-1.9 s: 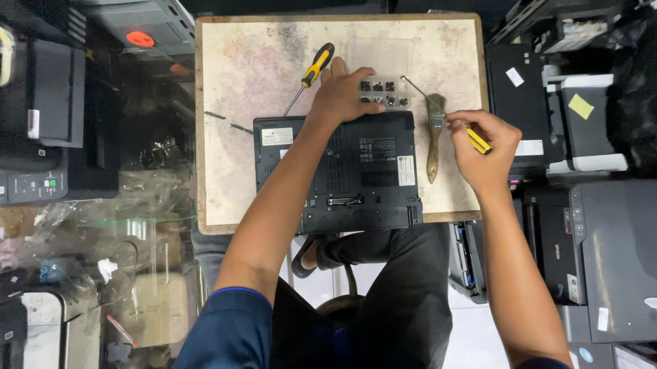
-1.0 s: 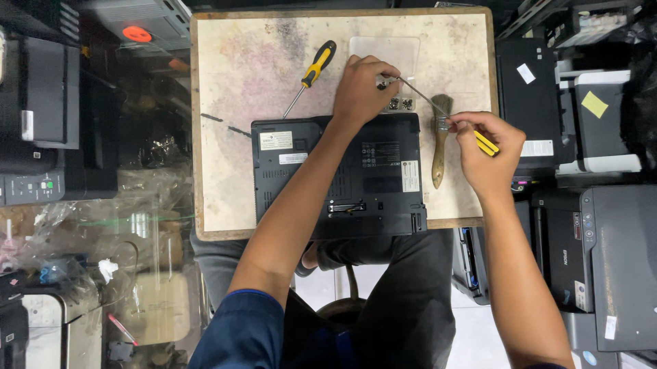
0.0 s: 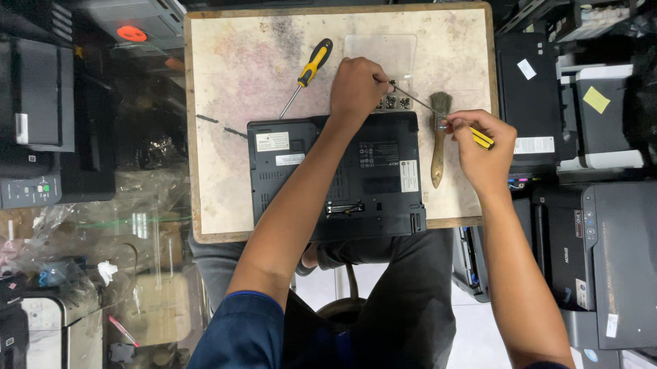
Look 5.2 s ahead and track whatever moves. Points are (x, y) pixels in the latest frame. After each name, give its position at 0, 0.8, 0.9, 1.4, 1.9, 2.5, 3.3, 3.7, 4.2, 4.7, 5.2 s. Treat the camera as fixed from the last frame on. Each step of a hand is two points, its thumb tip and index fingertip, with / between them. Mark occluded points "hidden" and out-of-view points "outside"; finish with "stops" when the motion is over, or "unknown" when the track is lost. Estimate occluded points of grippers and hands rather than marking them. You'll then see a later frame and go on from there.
long screwdriver with yellow striped handle: (458, 124) (463, 129) (463, 129) (476, 138) (437, 206) (432, 243) (457, 203) (411, 180) (411, 175) (424, 183) (411, 186)
left hand: (392, 86)/(389, 88) (394, 86)/(393, 86) (393, 85)/(393, 86) (390, 65)/(392, 59) (364, 101)/(377, 89) (355, 115)/(368, 98) (367, 124)/(377, 112) (313, 122)/(314, 107) (303, 126)/(319, 112) (301, 128)/(316, 122) (301, 131)/(311, 122)
right hand: (458, 120)/(446, 119) (462, 124)/(450, 126) (464, 123)/(451, 127) (478, 131)/(473, 132) (440, 209)/(440, 210) (436, 246)/(434, 244) (473, 210)/(480, 209) (427, 188)/(427, 189) (430, 184)/(433, 186) (436, 189)/(447, 191) (420, 193)/(432, 191)

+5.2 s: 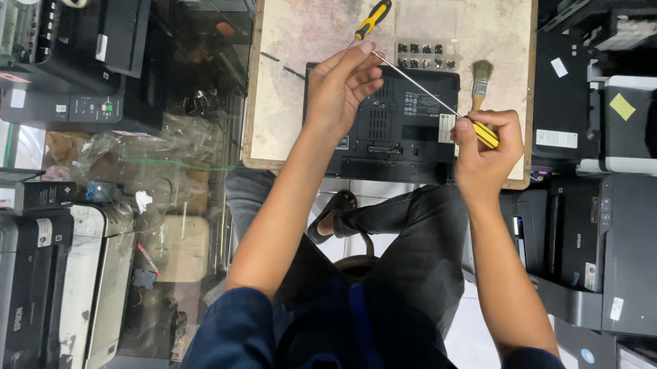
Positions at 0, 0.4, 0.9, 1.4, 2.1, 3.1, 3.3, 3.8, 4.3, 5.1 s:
black laptop: (380, 125) (380, 125) (380, 125) (378, 120) (367, 125) (300, 132) (301, 120) (308, 117) (303, 122) (306, 122)
long screwdriver with yellow striped handle: (455, 113) (461, 109) (487, 116) (503, 129) (504, 135) (476, 142) (474, 142) (471, 142) (464, 138) (458, 153)
left hand: (368, 49)/(373, 49) (385, 71)/(390, 67) (367, 165)/(378, 123) (352, 159)/(373, 135) (366, 181)/(359, 187) (260, 154)/(262, 149) (252, 130)/(247, 120) (256, 117)/(247, 119) (351, 145)/(349, 105) (343, 156)/(353, 121)
right hand: (463, 117)/(472, 120) (471, 114)/(482, 119) (500, 121)/(507, 128) (513, 131)/(521, 138) (515, 138)/(521, 144) (486, 142)/(494, 146) (484, 141)/(490, 145) (480, 139)/(488, 144) (474, 135)/(483, 140) (462, 148)/(474, 149)

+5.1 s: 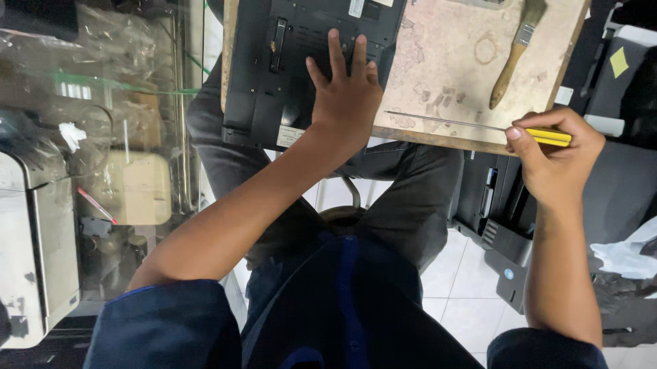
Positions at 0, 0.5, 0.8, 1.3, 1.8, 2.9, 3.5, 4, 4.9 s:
long screwdriver with yellow striped handle: (501, 129) (487, 147) (477, 155) (462, 153) (439, 154) (394, 144) (404, 131) (392, 142) (400, 148)
left hand: (354, 108)/(371, 62) (351, 102)/(369, 65) (353, 102)/(369, 63) (351, 104)/(372, 60) (359, 107)/(375, 60) (358, 92)/(366, 64) (351, 99)/(364, 66) (354, 105)/(369, 66) (348, 117)/(366, 59)
right hand: (509, 126)/(522, 129) (492, 143)/(502, 143) (473, 155)/(485, 154) (459, 156)/(472, 152) (432, 165)/(444, 157) (384, 149)/(409, 148) (403, 137)/(421, 135) (398, 140)/(427, 141) (402, 156)/(422, 166)

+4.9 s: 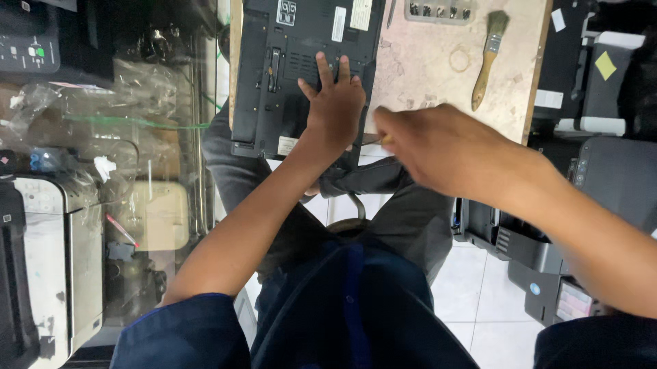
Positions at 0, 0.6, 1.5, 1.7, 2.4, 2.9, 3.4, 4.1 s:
left hand: (343, 130)/(355, 79) (342, 146)/(353, 77) (341, 143)/(354, 73) (342, 145)/(353, 74) (340, 142)/(351, 73) (347, 142)/(352, 76) (363, 135)/(376, 113) (383, 144)/(380, 144)
right hand: (385, 147)/(403, 153) (387, 146)/(382, 132) (388, 119)/(405, 119) (388, 153)/(375, 139) (364, 144)/(386, 135) (391, 139)/(423, 126) (376, 142)/(408, 137) (383, 147)/(396, 136)

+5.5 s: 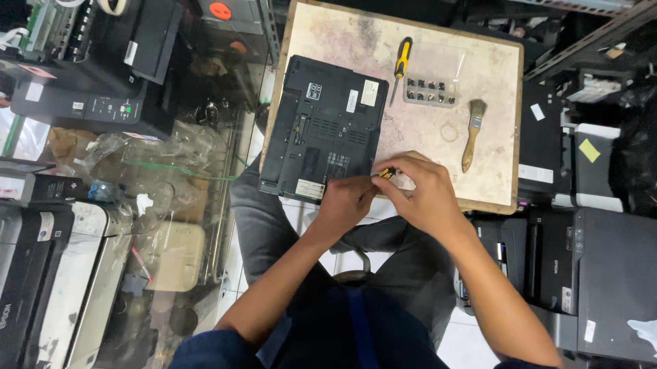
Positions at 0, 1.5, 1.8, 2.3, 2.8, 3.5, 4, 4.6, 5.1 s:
long screwdriver with yellow striped handle: (382, 174) (404, 191) (389, 197) (381, 194) (461, 185) (424, 189) (403, 182) (376, 182) (390, 178)
left hand: (377, 184)/(380, 180) (381, 195)/(389, 185) (375, 197)/(383, 190) (371, 197)/(377, 192) (362, 221)/(362, 173) (334, 197)/(350, 192) (336, 197)/(348, 194) (374, 193)/(374, 190) (384, 191)/(393, 186)
right hand: (374, 178)/(372, 167) (401, 190)/(408, 179) (389, 199)/(380, 190) (372, 190)/(381, 186) (464, 170)/(472, 171) (430, 181)/(439, 179) (402, 178)/(412, 175) (366, 179)/(381, 180) (389, 178)/(388, 172)

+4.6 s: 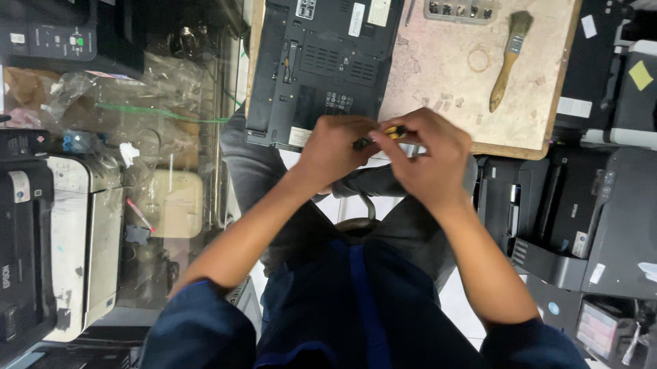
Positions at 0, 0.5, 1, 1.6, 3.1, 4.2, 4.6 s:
long screwdriver with yellow striped handle: (386, 133) (404, 128) (387, 135) (392, 135) (563, 131) (536, 135) (520, 128)
clear plastic screw box: (459, 10) (459, 10) (459, 10) (459, 10) (459, 3) (467, 41) (471, 40)
left hand: (382, 141)/(382, 137) (394, 139)/(406, 133) (378, 139)/(392, 132) (379, 141)/(396, 135) (432, 44)/(438, 43) (425, 82)/(428, 84) (428, 79)/(430, 83)
right hand: (373, 130)/(392, 130) (403, 129)/(402, 121) (396, 138)/(383, 121) (387, 133)/(395, 129) (575, 131)/(562, 114) (535, 131)/(532, 137) (520, 124)/(516, 129)

